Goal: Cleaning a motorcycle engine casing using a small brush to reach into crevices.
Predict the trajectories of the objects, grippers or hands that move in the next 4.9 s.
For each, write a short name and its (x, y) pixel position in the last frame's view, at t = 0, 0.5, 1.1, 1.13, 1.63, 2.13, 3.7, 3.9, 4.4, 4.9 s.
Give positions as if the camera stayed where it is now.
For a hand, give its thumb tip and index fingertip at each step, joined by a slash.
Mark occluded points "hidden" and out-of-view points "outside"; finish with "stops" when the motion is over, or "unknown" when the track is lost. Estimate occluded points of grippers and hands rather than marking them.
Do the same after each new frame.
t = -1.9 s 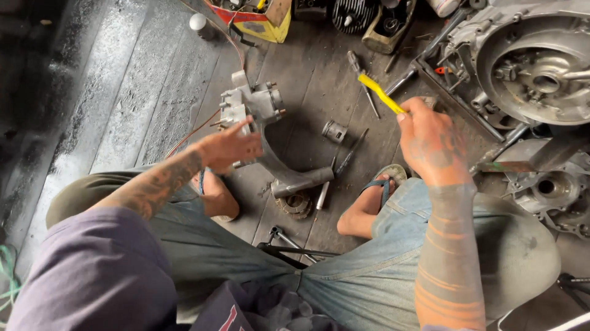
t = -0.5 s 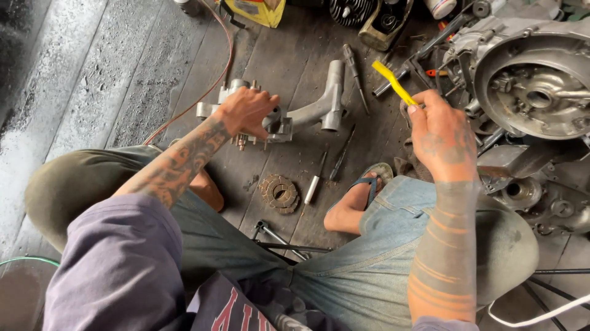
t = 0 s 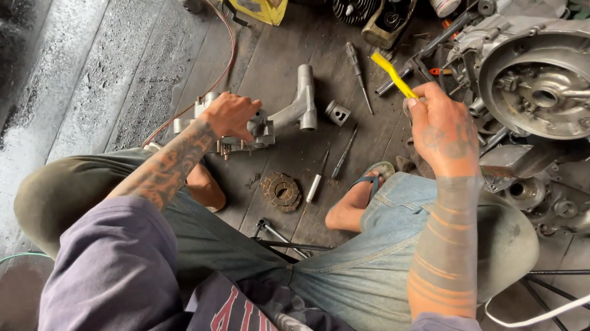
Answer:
yellow wire brush: (395, 77) (384, 86) (388, 85) (389, 82) (343, 129) (339, 132) (346, 145) (311, 149) (321, 141) (336, 143)
silver engine casing half with mounting arm: (247, 124) (277, 120) (286, 122) (286, 122) (282, 126) stops
left hand: (247, 141)/(250, 111) (274, 135)/(282, 110) (272, 130)/(274, 104) (269, 130)/(273, 101) (187, 153)/(173, 134) (262, 204)/(257, 206) (389, 211)/(380, 206) (378, 209)/(373, 198) (339, 206)/(351, 194) (340, 197)/(358, 221)
right hand: (415, 105)/(410, 102) (406, 111)/(401, 109) (404, 111)/(402, 108) (405, 108)/(403, 103) (355, 133)/(360, 132) (347, 138)/(352, 133) (353, 150)/(353, 150) (326, 156)/(327, 152) (333, 150)/(334, 146) (344, 153)/(344, 150)

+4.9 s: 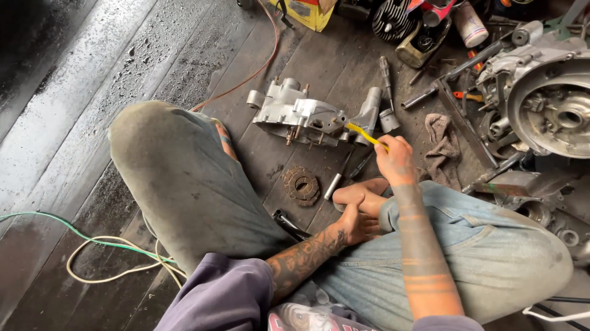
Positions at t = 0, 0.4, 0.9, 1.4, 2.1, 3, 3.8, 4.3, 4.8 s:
yellow wire brush: (367, 136) (365, 143) (341, 145) (363, 141) (361, 137) (344, 139) (372, 135) (363, 137) (357, 137)
left hand: (361, 190)/(372, 216) (346, 188)/(362, 211) (353, 193)/(359, 216) (355, 194)/(356, 215) (358, 190)/(366, 218) (359, 190)/(361, 216) (244, 57)/(229, 46) (269, 83)/(255, 70) (272, 84)/(258, 70)
right hand: (373, 146)/(374, 144) (369, 150)/(370, 147) (354, 151)/(355, 148) (367, 150)/(368, 147) (368, 145)/(367, 141) (357, 149)/(356, 145) (380, 145)/(379, 140) (375, 143)/(374, 138) (368, 144)/(366, 138)

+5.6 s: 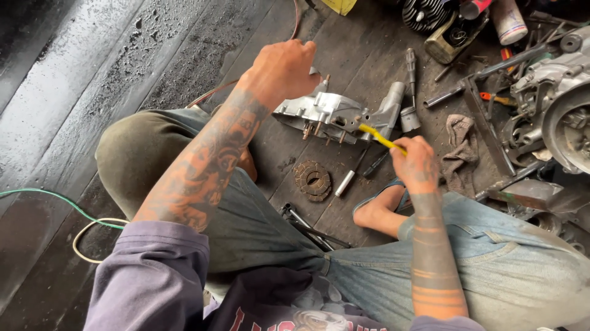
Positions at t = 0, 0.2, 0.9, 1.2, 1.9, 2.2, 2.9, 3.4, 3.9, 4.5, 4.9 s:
yellow wire brush: (383, 140) (367, 137) (367, 139) (374, 138) (367, 143) (374, 143) (383, 141) (360, 143) (384, 137) (369, 142) (385, 138)
left hand: (314, 75)/(300, 61) (315, 77)/(301, 62) (313, 76)/(300, 61) (308, 74)/(297, 60) (304, 73)/(293, 60) (301, 75)/(294, 64) (304, 77)/(300, 73) (308, 79)/(302, 73) (309, 86)/(302, 78) (298, 121)/(309, 107) (298, 122)/(311, 108)
right hand: (394, 150)/(394, 145) (378, 152)/(377, 143) (386, 146)/(384, 139) (391, 148)/(390, 142) (383, 161)/(382, 151) (385, 163)/(384, 155) (392, 157)/(392, 152) (378, 155)/(377, 150) (392, 150)/(393, 143) (384, 151)/(383, 144) (396, 151)/(395, 145)

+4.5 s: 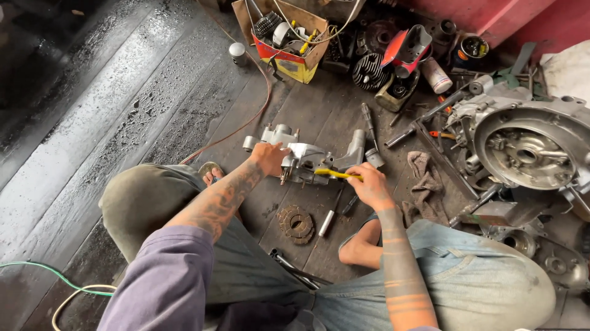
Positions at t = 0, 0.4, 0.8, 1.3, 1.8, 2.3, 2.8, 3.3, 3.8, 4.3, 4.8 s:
yellow wire brush: (338, 175) (351, 170) (368, 166) (355, 169) (360, 162) (362, 160) (378, 156) (342, 158) (336, 154) stops
left hand: (276, 166)/(285, 153) (276, 166)/(286, 154) (278, 163)/(284, 154) (276, 177)/(281, 167) (271, 211)/(272, 202) (289, 234)/(289, 225) (292, 235)/(290, 226) (295, 231)/(296, 223) (295, 242)/(298, 238) (302, 238)/(301, 237) (298, 235)/(292, 230)
right hand: (352, 181)/(351, 175) (363, 179)/(362, 174) (374, 173)/(373, 169) (367, 176)/(366, 173) (372, 171)/(370, 168) (373, 164)/(370, 161) (388, 161)/(385, 159) (352, 167)/(350, 158) (342, 161)/(340, 153) (343, 166)/(342, 158) (344, 168)/(342, 161)

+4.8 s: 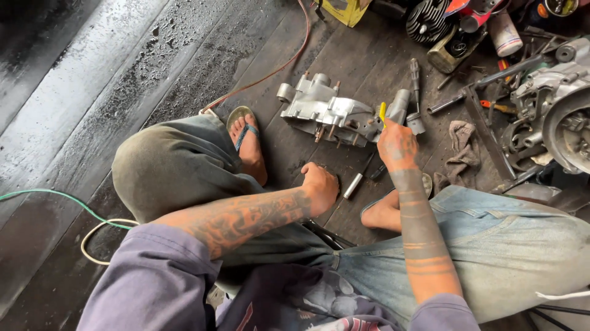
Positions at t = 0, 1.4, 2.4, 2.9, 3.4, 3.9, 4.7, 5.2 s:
yellow wire brush: (383, 114) (377, 108) (378, 106) (376, 108) (377, 106) (378, 103) (378, 101) (370, 112)
left hand: (327, 195)/(320, 188) (374, 238)/(368, 230) (358, 239)/(357, 226) (356, 238)/(358, 223) (351, 231)/(349, 220) (342, 209)/(338, 202) (318, 128)/(313, 103) (321, 125)/(312, 102)
right hand: (388, 131)/(385, 123) (380, 123)/(380, 115) (381, 124)/(380, 113) (381, 123)/(380, 114) (379, 122)/(379, 113) (378, 120)/(377, 112) (377, 120)/(375, 111) (375, 125)/(373, 115)

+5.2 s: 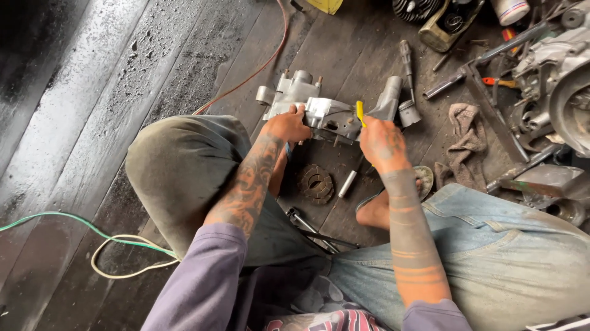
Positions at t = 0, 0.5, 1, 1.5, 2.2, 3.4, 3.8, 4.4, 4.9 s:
yellow wire brush: (360, 113) (363, 130) (367, 135) (369, 136) (368, 133) (353, 177) (341, 155) (360, 162) (346, 153)
silver engine casing half with mounting arm: (327, 111) (329, 110) (326, 112) (332, 113) (331, 112) (332, 118) (332, 125) stops
left hand: (311, 130)/(301, 105) (309, 130)/(301, 106) (304, 119)/(302, 114) (314, 136)/(301, 112) (314, 137)/(301, 112) (296, 140)/(303, 114) (275, 115)/(282, 77) (280, 111)/(278, 86) (285, 117)/(277, 106)
right hand: (367, 128)/(365, 116) (382, 138)/(374, 129) (379, 143)/(371, 136) (385, 143)/(379, 137) (385, 139)/(375, 133) (373, 174)/(364, 175) (354, 162)/(349, 154) (372, 166)/(366, 161) (359, 158)/(355, 152)

